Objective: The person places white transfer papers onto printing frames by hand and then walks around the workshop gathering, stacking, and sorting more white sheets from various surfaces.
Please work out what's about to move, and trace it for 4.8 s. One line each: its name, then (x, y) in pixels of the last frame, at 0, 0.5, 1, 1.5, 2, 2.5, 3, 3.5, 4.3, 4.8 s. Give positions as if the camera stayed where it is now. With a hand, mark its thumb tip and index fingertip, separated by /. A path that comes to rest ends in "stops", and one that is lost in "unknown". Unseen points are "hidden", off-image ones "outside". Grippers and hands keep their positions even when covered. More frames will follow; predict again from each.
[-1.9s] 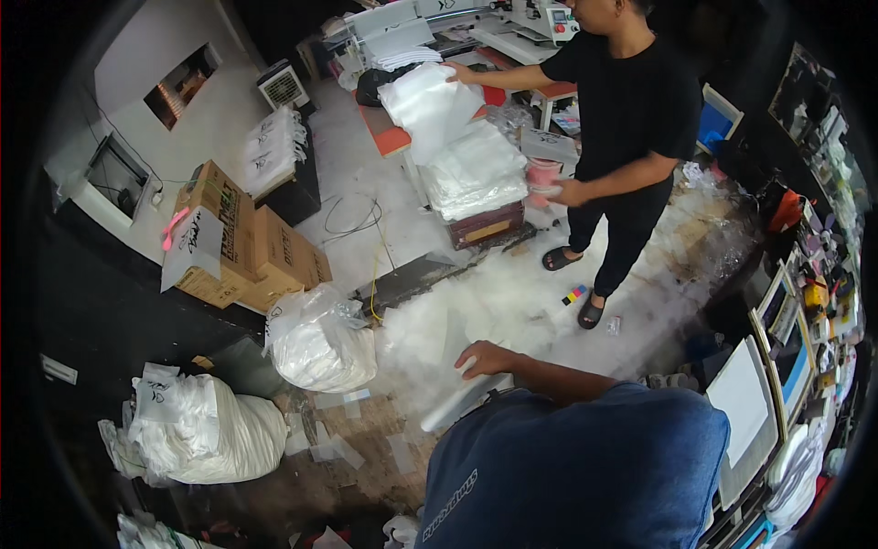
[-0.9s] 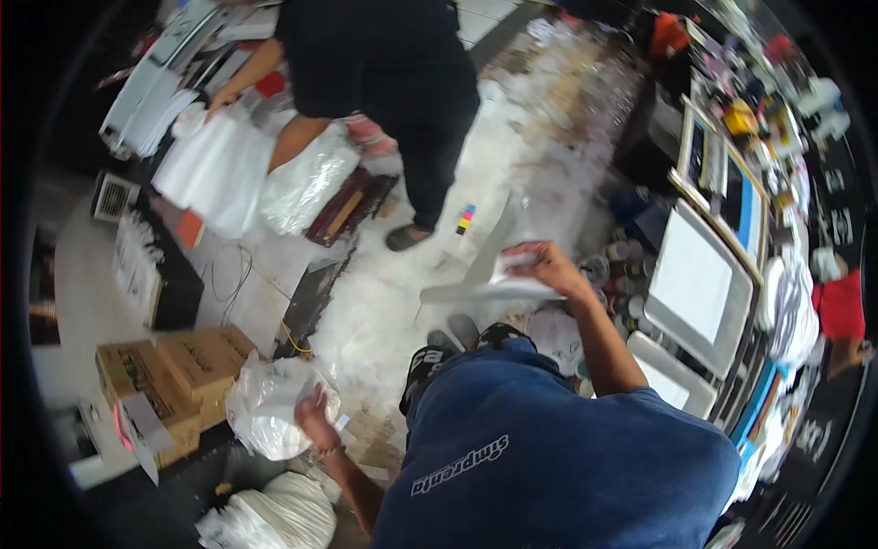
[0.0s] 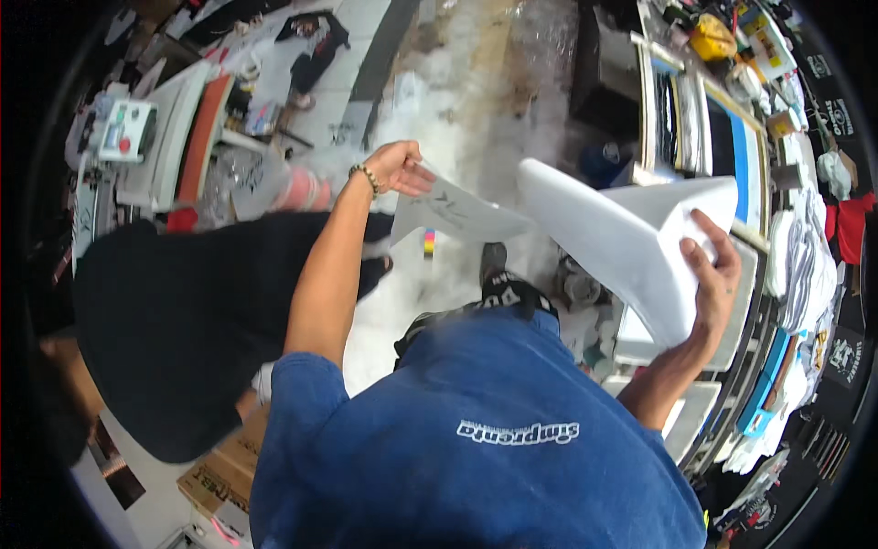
stack of blank white sheets: (634, 244) (586, 45) outside outside outside outside outside (168, 15) (138, 38) (132, 43)
white sheet with black logo: (453, 213) (373, 69) outside outside outside (167, 1) (136, 25) (126, 35) hidden hidden
left hand: (421, 152)/(410, 162) (357, 15)/(359, 25) outside outside outside (144, 10)/(143, 13) unknown
right hand: (687, 242)/(697, 213) (616, 24)/(624, 20) outside outside outside outside outside (166, 14)/(163, 20) (132, 42)/(127, 48) (125, 48)/(120, 55)

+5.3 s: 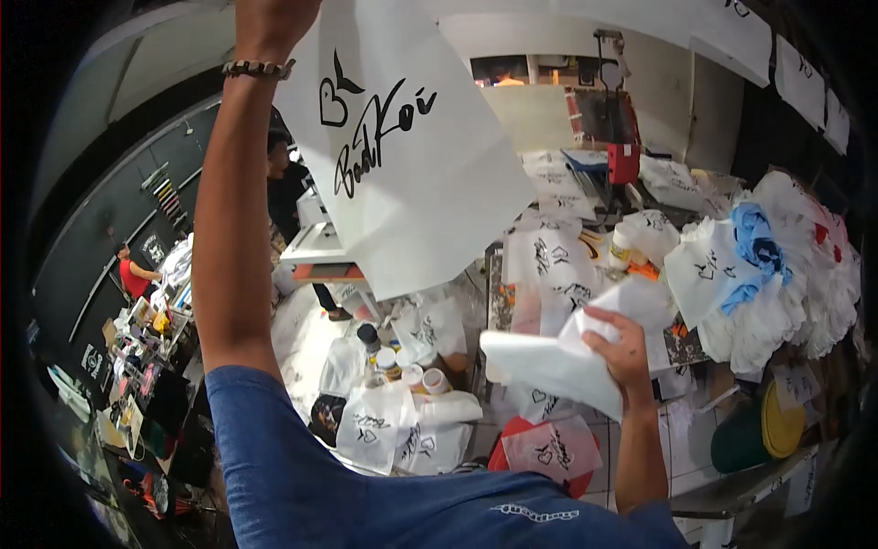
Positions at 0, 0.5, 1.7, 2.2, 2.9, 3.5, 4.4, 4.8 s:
stack of blank white sheets: (569, 357) (441, 322) (446, 292) (459, 283) (465, 310) (475, 305) (478, 325) (483, 222)
white sheet with black logo: (398, 151) (430, 154) (406, 109) (418, 116) (428, 113) (418, 124) (389, 173) (403, 73)
right hand: (587, 333)/(587, 309) (477, 267)/(481, 253) (470, 231)/(469, 215) (474, 230)/(471, 197) (488, 237)/(483, 202) (486, 218)/(482, 207) (477, 253)/(470, 234) (485, 111)/(484, 112)

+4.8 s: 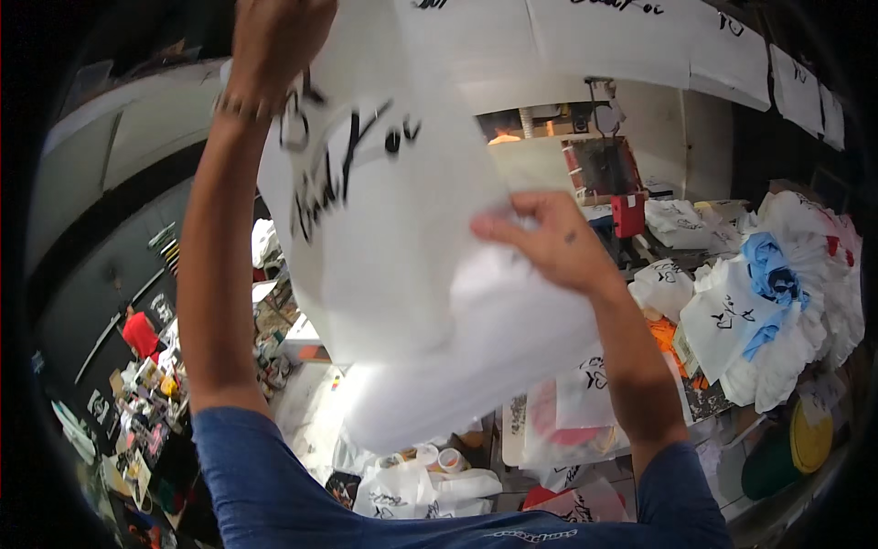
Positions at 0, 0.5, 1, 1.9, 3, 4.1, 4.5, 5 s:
stack of blank white sheets: (487, 350) (500, 107) (503, 109) (508, 118) (493, 91) (572, 183) (555, 347) (414, 505)
white sheet with black logo: (377, 185) (418, 23) (428, 21) (406, 16) (408, 11) (411, 31) hidden hidden
left hand: outside (350, 2)/(334, 12) outside outside/(309, 5) (326, 18)/(327, 11) (350, 89)/(348, 107) (431, 373)/(497, 365) (358, 494)/(361, 476)
right hand: (480, 219)/(480, 215) (527, 30)/(508, 16) (530, 3)/(524, 16) (501, 5)/(507, 26) outside (575, 53)/(571, 51) (565, 233)/(553, 202) (461, 491)/(465, 436)

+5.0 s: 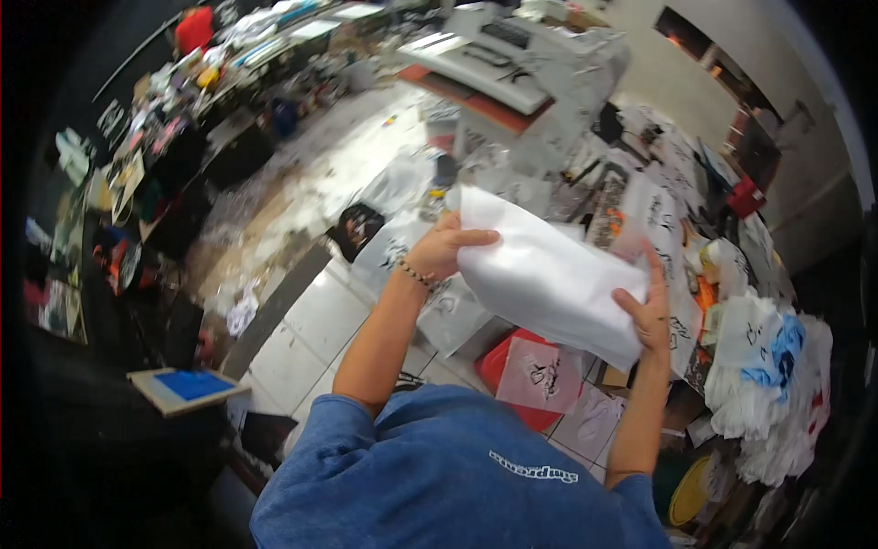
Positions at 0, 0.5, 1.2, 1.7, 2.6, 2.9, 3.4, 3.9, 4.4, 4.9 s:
stack of blank white sheets: (549, 274) (271, 259) (236, 185) (257, 107) (350, 35) (367, 32) (413, 11) (450, 6) (477, 2) outside
left hand: (491, 231)/(500, 212) (238, 270)/(244, 255) (211, 194)/(210, 193) (235, 115)/(234, 112) (335, 38)/(335, 36) (354, 36)/(353, 35) (403, 13)/(405, 13) (412, 31)/(413, 33) (441, 26)/(439, 28) (485, 2)/(481, 4)
right hand: (612, 286)/(640, 238) (333, 259)/(328, 266) (254, 171)/(257, 171) (272, 101)/(277, 101) (359, 33)/(363, 31) (374, 30)/(376, 31) (414, 10)/(417, 11) (455, 6)/(457, 5) (484, 0)/(486, 0) outside

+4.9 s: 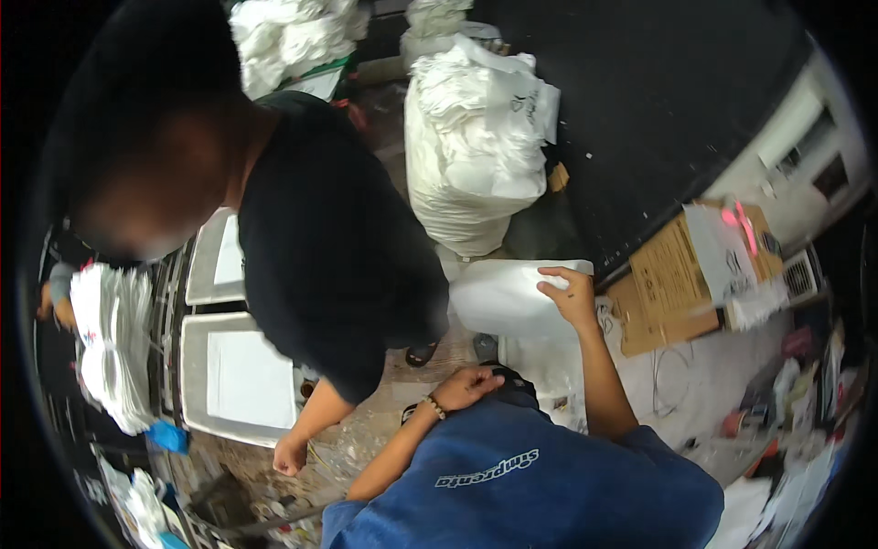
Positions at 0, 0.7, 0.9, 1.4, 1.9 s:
stack of blank white sheets: (514, 295) (464, 232) (441, 201) (367, 128) (359, 117)
left hand: (494, 375)/(485, 383) (403, 229)/(409, 247) (375, 188)/(374, 202) (316, 99)/(304, 95) (311, 90)/(298, 91)
right hand: (542, 284)/(544, 271) (482, 219)/(477, 213) (464, 191)/(462, 187) (382, 119)/(386, 120) (371, 107)/(374, 107)

